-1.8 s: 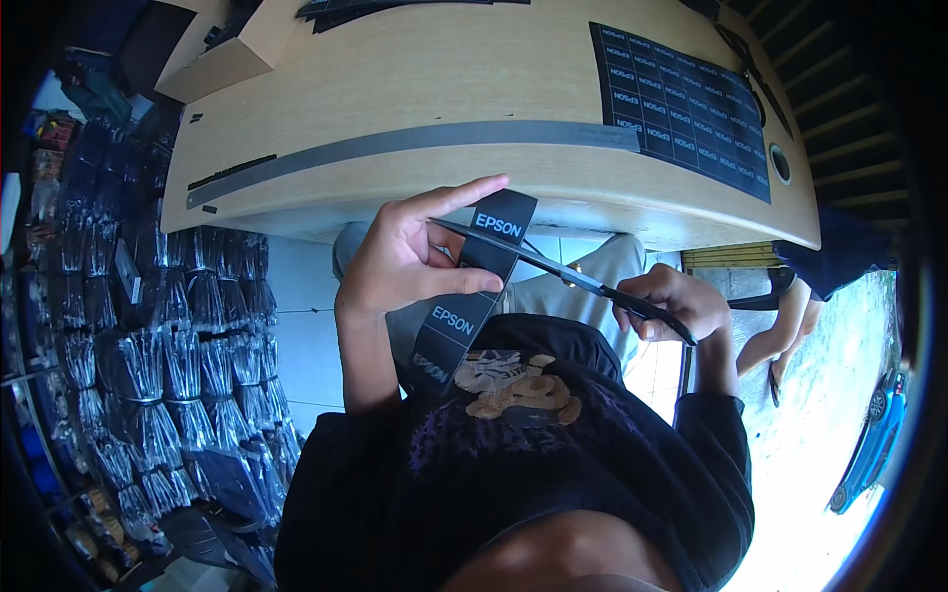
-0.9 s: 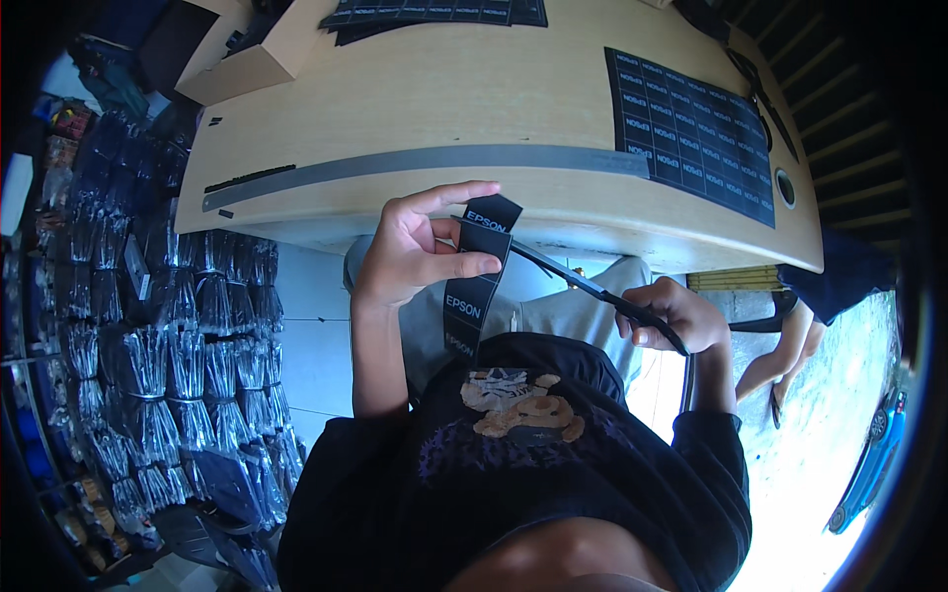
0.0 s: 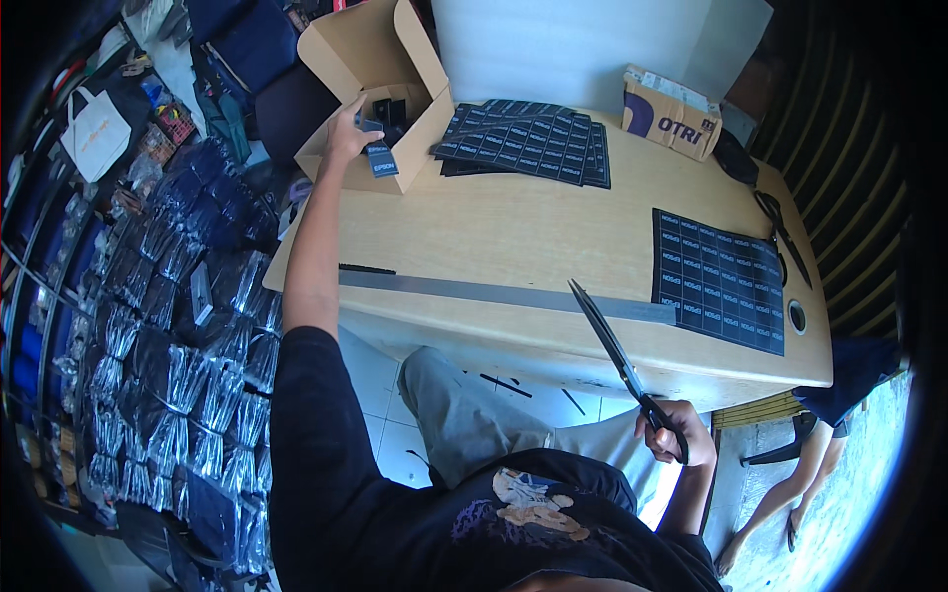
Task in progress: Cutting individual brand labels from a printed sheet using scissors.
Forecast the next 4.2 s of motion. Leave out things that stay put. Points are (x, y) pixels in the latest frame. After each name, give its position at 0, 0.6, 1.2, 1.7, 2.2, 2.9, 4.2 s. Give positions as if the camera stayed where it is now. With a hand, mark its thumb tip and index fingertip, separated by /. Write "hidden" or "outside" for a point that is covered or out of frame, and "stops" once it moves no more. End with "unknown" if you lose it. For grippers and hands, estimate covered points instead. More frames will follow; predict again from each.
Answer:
large black-handled scissors: (634, 383) (671, 290) (660, 269) (663, 339) (639, 413) (624, 420) (621, 420)
black EPSON label strip: (378, 152) (541, 238) (585, 332) (565, 341) (547, 368) (559, 402) (561, 401)
left hand: (379, 136)/(364, 93) (547, 223)/(528, 164) (595, 347)/(593, 324) (572, 344)/(569, 283) (545, 385)/(564, 312) (550, 424)/(590, 358) (551, 423)/(593, 357)
right hand: (661, 435)/(642, 437) (613, 366)/(630, 334) (601, 339)/(615, 314) (654, 435)/(638, 383) (690, 480)/(653, 448) (694, 478)/(653, 458) (681, 474)/(663, 467)

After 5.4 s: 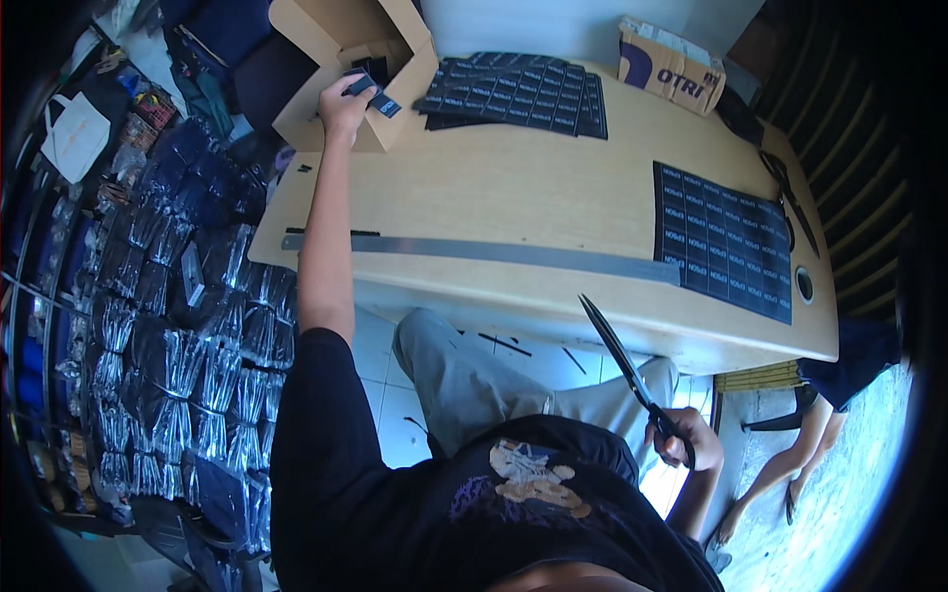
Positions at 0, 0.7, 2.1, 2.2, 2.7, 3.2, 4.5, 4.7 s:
large black-handled scissors: (640, 388) (642, 294) (677, 356) (656, 372) (638, 380) (631, 386) stops
black EPSON label strip: (373, 96) (483, 143) (557, 280) (558, 281) (562, 332) (569, 350) stops
left hand: (374, 90)/(365, 75) (487, 140)/(473, 77) (563, 310)/(566, 259) (560, 315)/(565, 259) (552, 367)/(579, 314) (554, 390)/(589, 339) stops
right hand: (672, 446)/(651, 443) (603, 377)/(614, 336) (700, 435)/(670, 399) (688, 453)/(661, 418) (703, 447)/(661, 424) (697, 450)/(659, 426) (693, 454)/(658, 428) (693, 458)/(656, 429)

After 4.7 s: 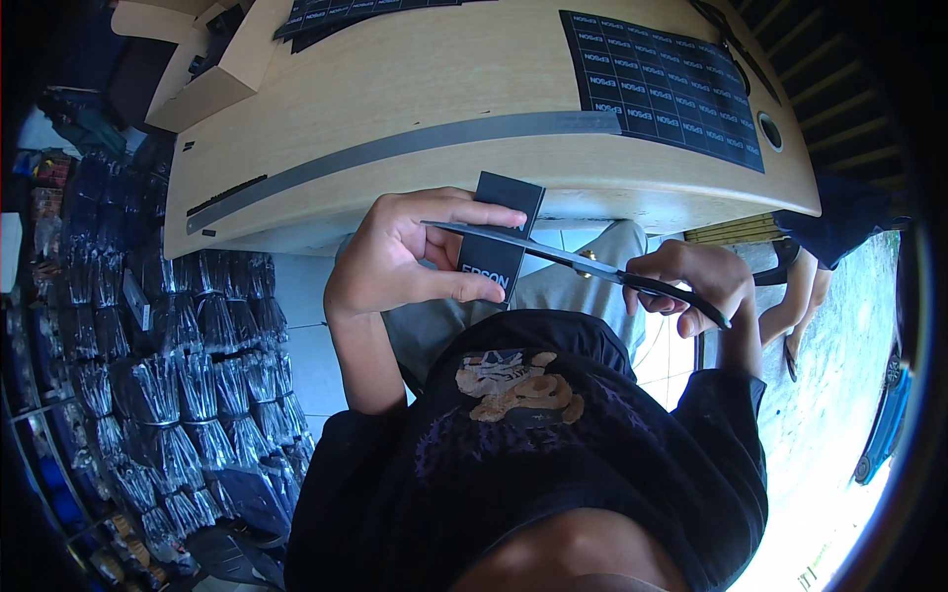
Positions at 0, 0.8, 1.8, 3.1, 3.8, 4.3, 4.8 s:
large black-handled scissors: (588, 266) (581, 266) (580, 267) (585, 273) (585, 272) (594, 263) (615, 275)
black EPSON label strip: (499, 240) (496, 241) (497, 242) (493, 244) (492, 244) (441, 201) (194, 28)
left hand: (492, 294)/(517, 219) (492, 295)/(517, 218) (493, 294)/(518, 220) (485, 303)/(510, 211) (484, 302)/(509, 210) (449, 243)/(457, 170) (201, 34)/(179, 26)
right hand: (689, 343)/(635, 307) (683, 341)/(629, 310) (679, 337)/(629, 307) (667, 335)/(647, 318) (657, 331)/(649, 317) (654, 329)/(651, 309) (649, 334)/(646, 328)

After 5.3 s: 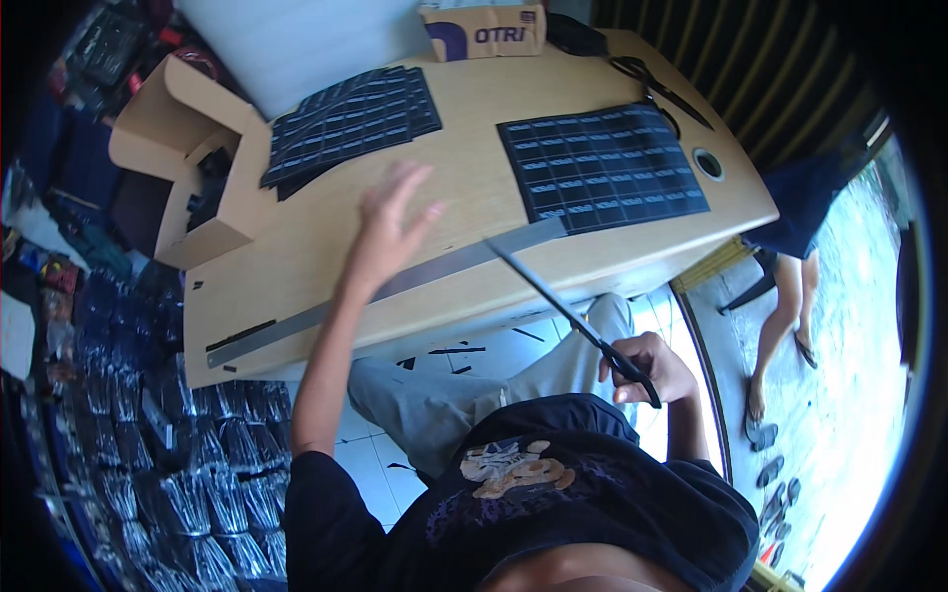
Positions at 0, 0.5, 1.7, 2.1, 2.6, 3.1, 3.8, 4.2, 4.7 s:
large black-handled scissors: (582, 327) (649, 323) (584, 317) (581, 320) (623, 328) (613, 370) (574, 388) (561, 375) (557, 366)
black EPSON label sheet: (600, 167) (599, 155) (442, 248) (432, 254) (446, 257) (447, 261) (458, 269) stops
left hand: (434, 201)/(421, 167) (544, 158)/(534, 136) (365, 288)/(318, 240) (468, 348)/(492, 352) (501, 314)/(519, 322) (510, 308)/(511, 310) (526, 320)/(522, 315) (528, 330)/(527, 322) (532, 326)/(533, 321)
right hand: (615, 402)/(608, 379) (641, 392)/(632, 376) (603, 396)/(584, 375) (593, 398)/(582, 372) (606, 386)/(608, 379) (613, 433)/(615, 415) (589, 443)/(578, 431) (575, 437)/(564, 425) (572, 431)/(560, 422)

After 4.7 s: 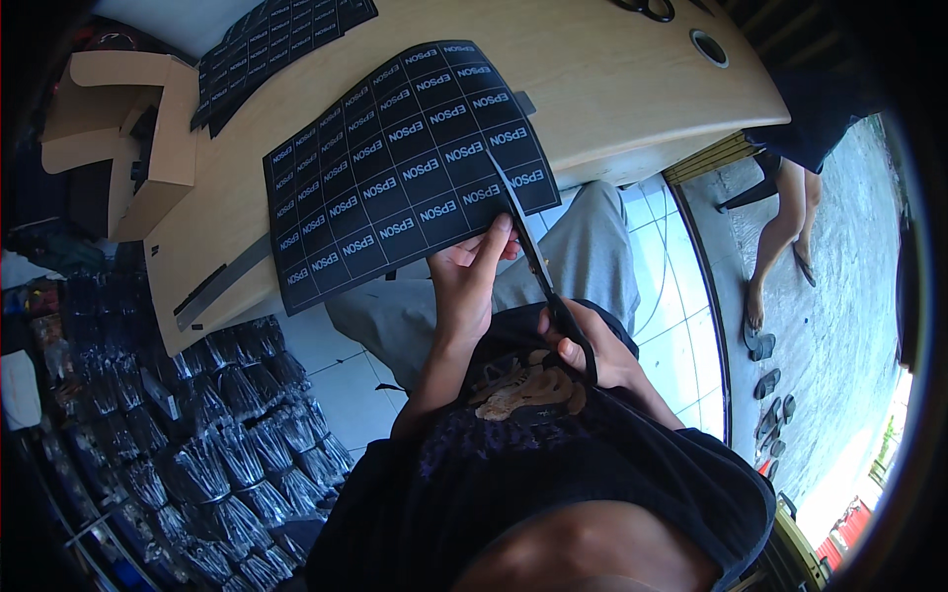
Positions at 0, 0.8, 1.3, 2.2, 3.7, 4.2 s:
large black-handled scissors: (539, 269) (537, 268) (535, 265) (533, 266) (531, 261) (529, 247)
left hand: (503, 223)/(505, 217) (505, 220)/(504, 216) (504, 216)/(506, 215) (486, 201)/(490, 198) (498, 219)/(496, 210) (502, 224)/(497, 215)
right hand: (560, 349)/(549, 332) (555, 342)/(551, 332) (552, 333)/(552, 336) (551, 334)/(552, 339) (541, 315)/(541, 333) (542, 319)/(536, 325)

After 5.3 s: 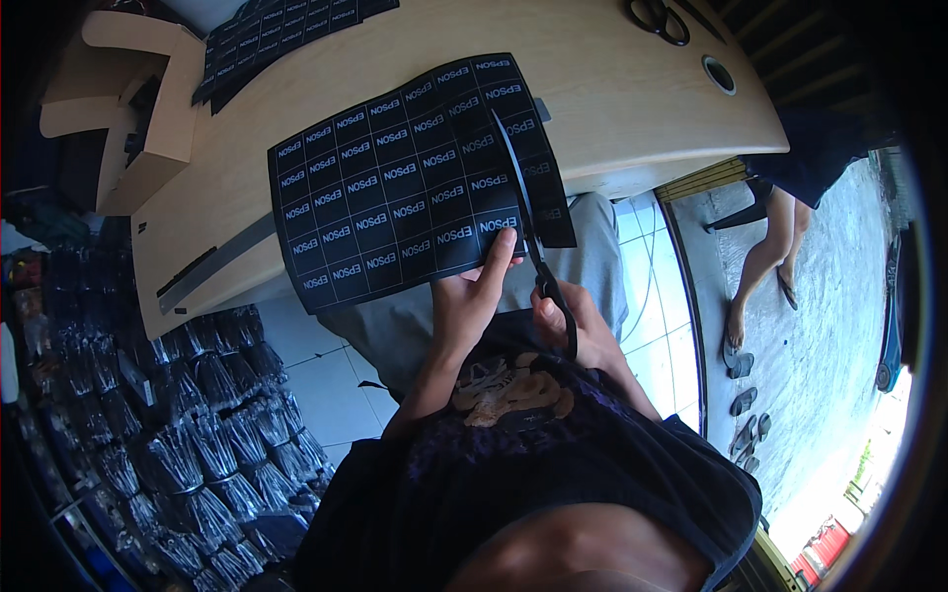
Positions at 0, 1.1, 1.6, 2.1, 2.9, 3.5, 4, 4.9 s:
large black-handled scissors: (533, 244) (518, 233) (497, 247) (496, 231) (490, 235) (497, 244) (513, 263) (514, 255)
black EPSON label sheet: (418, 181) (408, 167) (365, 178) (375, 192) (369, 195) (374, 191) (388, 207) (395, 208)
left hand: (506, 234)/(503, 225) (460, 195)/(453, 188) (425, 201)/(415, 187) (446, 210)/(435, 197) (453, 274)/(458, 265) (421, 142)/(441, 113) (453, 180)/(465, 133) (469, 217)/(455, 119)
right hand: (544, 304)/(541, 316) (544, 288)/(524, 313) (499, 282)/(517, 315) (518, 290)/(511, 306) (512, 292)/(516, 311) (517, 280)/(514, 319) (536, 314)/(527, 343) (529, 308)/(538, 339)

